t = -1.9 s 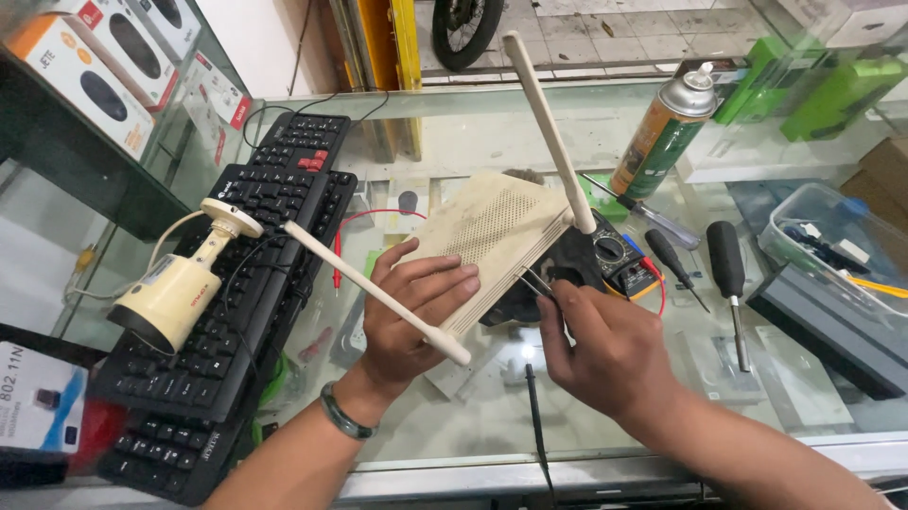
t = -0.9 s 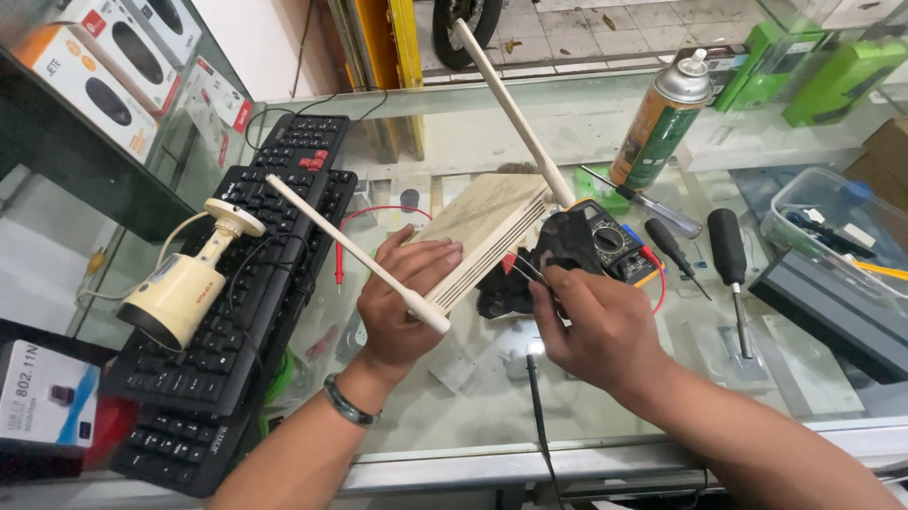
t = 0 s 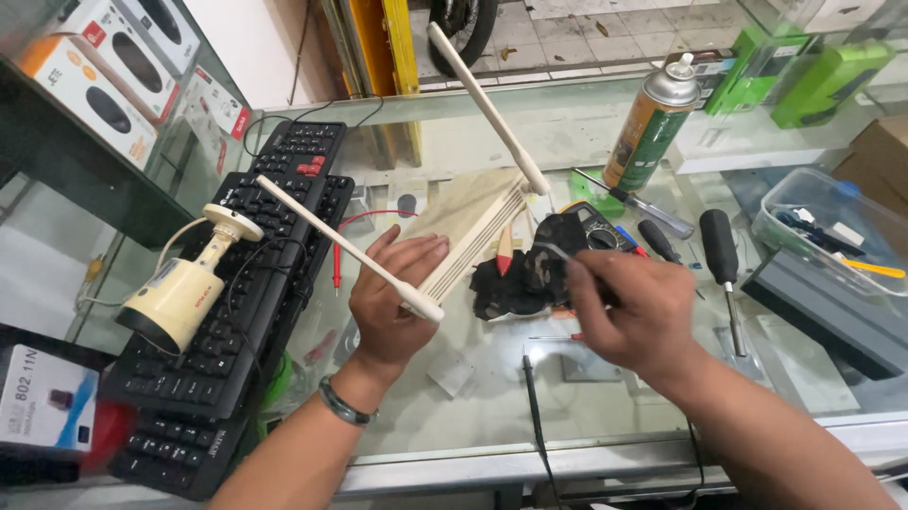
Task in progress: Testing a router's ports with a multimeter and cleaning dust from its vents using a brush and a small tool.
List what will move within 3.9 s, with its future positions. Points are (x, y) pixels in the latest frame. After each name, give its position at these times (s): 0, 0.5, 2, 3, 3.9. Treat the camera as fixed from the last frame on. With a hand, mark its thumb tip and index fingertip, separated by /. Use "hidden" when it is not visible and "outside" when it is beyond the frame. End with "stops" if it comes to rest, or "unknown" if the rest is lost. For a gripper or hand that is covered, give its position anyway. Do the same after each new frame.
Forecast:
black curved tweezers: (567, 261) (556, 242) (552, 232) (573, 226) (549, 236)
left hand: (442, 267)/(452, 251) (450, 270)/(458, 254) (456, 275)/(470, 258) (430, 260)/(445, 237) (459, 276)/(477, 258)
right hand: (572, 266)/(570, 270) (556, 253)/(564, 244) (543, 241)/(550, 230) (578, 240)/(581, 238) (543, 242)/(547, 235)

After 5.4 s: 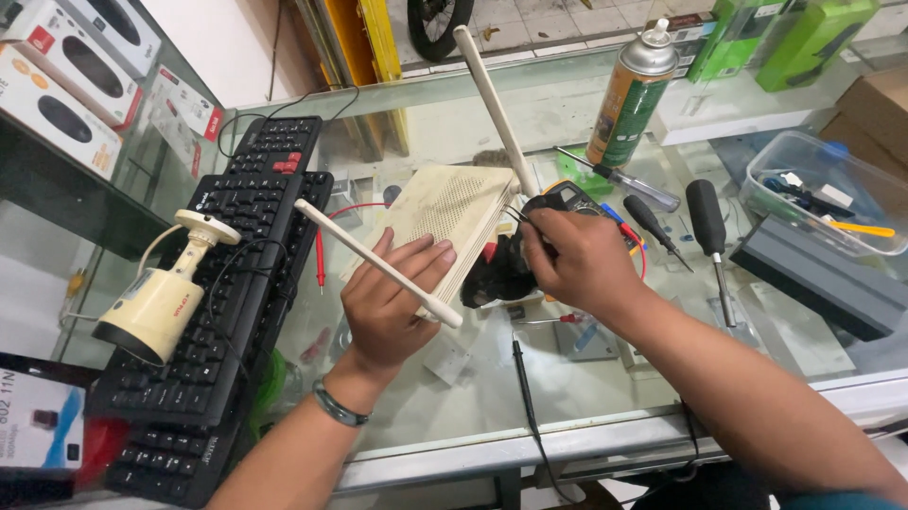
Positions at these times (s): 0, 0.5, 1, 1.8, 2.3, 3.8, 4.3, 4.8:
black curved tweezers: (528, 224) (544, 210) (536, 216) (528, 242) (522, 234) (549, 202) (514, 236) (511, 239)
left hand: (447, 270)/(464, 254) (440, 267)/(449, 248) (437, 271)/(445, 248) (446, 271)/(456, 251) (438, 268)/(448, 248) (426, 260)/(437, 239) (440, 265)/(450, 246) (445, 270)/(453, 250)
right hand: (525, 231)/(529, 229) (550, 219)/(550, 222) (539, 225)/(539, 219) (533, 247)/(534, 248) (529, 242)/(528, 241) (558, 210)/(552, 215) (517, 245)/(521, 240) (514, 247)/(518, 252)

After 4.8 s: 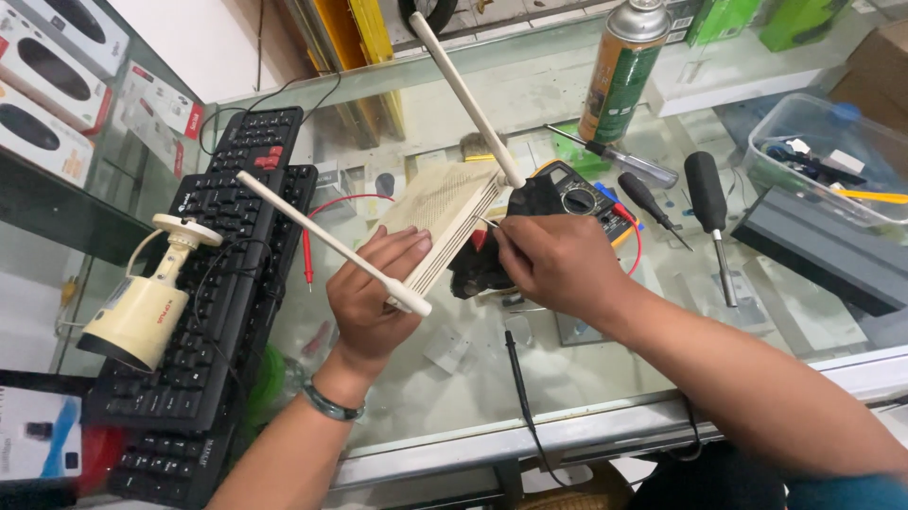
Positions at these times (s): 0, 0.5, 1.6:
cream router with two antennas: (440, 217) (422, 207) (434, 216)
black curved tweezers: (498, 227) (516, 220) (510, 232)
left hand: (428, 263)/(434, 243) (410, 256)/(417, 235) (422, 278)/(425, 244)
right hand: (502, 235)/(506, 240) (521, 231)/(523, 228) (513, 239)/(515, 236)

